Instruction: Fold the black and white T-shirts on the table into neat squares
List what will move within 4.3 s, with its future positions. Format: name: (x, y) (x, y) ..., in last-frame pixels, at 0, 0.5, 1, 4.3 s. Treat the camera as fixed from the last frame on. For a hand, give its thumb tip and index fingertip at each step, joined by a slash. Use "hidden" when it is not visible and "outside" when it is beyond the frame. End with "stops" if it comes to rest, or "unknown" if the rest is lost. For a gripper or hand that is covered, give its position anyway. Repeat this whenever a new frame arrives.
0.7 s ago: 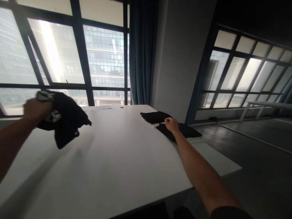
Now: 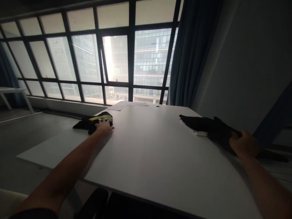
plain black T-shirt: (226, 136) (152, 139) (142, 121) (96, 123)
white T-shirt: hidden (248, 153) (248, 153) (146, 140)
left hand: (117, 125)/(112, 121) (151, 139)/(152, 135) (124, 122)/(126, 118) (144, 139)/(147, 132)
right hand: (230, 132)/(230, 130) (155, 141)/(154, 131) (157, 114)/(156, 115) (152, 139)/(153, 140)

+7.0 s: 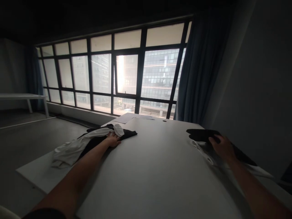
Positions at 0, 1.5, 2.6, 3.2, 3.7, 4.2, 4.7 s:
black garment with straps: (214, 140) (162, 175) (172, 175) (163, 169) (169, 171) (175, 152) (132, 139)
left hand: (120, 141)/(121, 139) (159, 182)/(161, 153) (155, 169)/(157, 160) (153, 154)/(157, 142) (154, 175)/(163, 151) (141, 135)/(144, 132) (111, 110)/(114, 105)
right hand: (209, 135)/(210, 134) (175, 176)/(170, 163) (187, 152)/(185, 164) (169, 175)/(174, 154) (173, 175)/(170, 172) (223, 158)/(228, 160) (174, 127)/(175, 129)

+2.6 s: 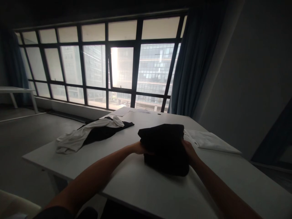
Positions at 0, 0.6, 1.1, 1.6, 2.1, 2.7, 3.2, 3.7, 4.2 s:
black garment with straps: (165, 148) (159, 144) (163, 146) (168, 132) (133, 124) (112, 124) (114, 121) (114, 124) (114, 124)
white short-sleeved T-shirt: (210, 141) (210, 141) (210, 141) (210, 141) (210, 141) (210, 141) (208, 134) (202, 137) (170, 142)
left hand: (152, 148)/(153, 142) (150, 135)/(153, 127) (151, 153)/(158, 135) (139, 122)/(142, 120) (111, 101)/(114, 96) (120, 128)/(120, 123) (128, 128)/(126, 127) (141, 133)/(140, 131) (150, 150)/(151, 147)
right hand: (178, 134)/(176, 144) (163, 152)/(168, 138) (166, 152)/(164, 151) (205, 137)/(208, 139) (167, 115)/(168, 118) (184, 135)/(187, 135) (200, 146)/(200, 147) (187, 143)/(188, 147) (170, 142)/(170, 144)

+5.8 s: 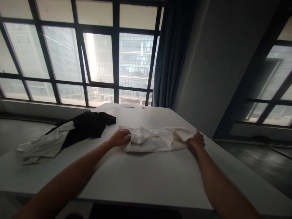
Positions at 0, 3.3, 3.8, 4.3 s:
white short-sleeved T-shirt: (156, 139) (146, 139) (145, 144) (143, 138)
left hand: (131, 137)/(131, 137) (111, 100)/(109, 98) (136, 149)/(133, 138) (122, 129)/(122, 124)
right hand: (184, 138)/(190, 129) (169, 113)/(170, 115) (159, 142)/(160, 142) (189, 129)/(189, 129)

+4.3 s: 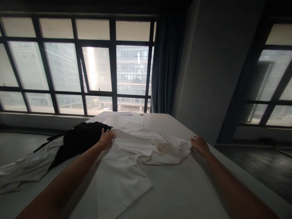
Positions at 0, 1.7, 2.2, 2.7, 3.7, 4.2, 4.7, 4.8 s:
white short-sleeved T-shirt: (139, 152) (146, 164) (149, 159) (145, 155) (147, 144) (143, 146) (139, 146) (140, 146)
left hand: (118, 141)/(118, 135) (124, 158)/(124, 151) (123, 159)/(119, 156) (128, 134)/(126, 131) (127, 141)/(126, 140) (104, 161)/(109, 158) (107, 167)/(112, 165) (109, 167)/(114, 166)
right hand: (190, 138)/(190, 138) (192, 154)/(189, 149) (179, 127)/(182, 127) (161, 140)/(166, 137) (184, 146)/(186, 145) (192, 153)/(189, 149) (176, 165)/(174, 160) (174, 163)/(174, 161)

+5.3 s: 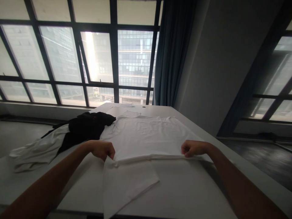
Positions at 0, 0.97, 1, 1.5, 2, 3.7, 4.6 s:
white short-sleeved T-shirt: (147, 140) (150, 133) (150, 134) (152, 144) (152, 142) stops
left hand: (107, 166)/(109, 164) (110, 142)/(112, 136) (109, 144)/(113, 138) (114, 139)/(112, 136) (110, 126)/(113, 123) (106, 151)/(105, 137) (117, 123)/(117, 122)
right hand: (187, 158)/(186, 156) (197, 145)/(199, 147) (198, 145)/(201, 147) (211, 155)/(207, 149) (203, 133)/(201, 131) (198, 140)/(197, 138) (192, 139)/(193, 134)

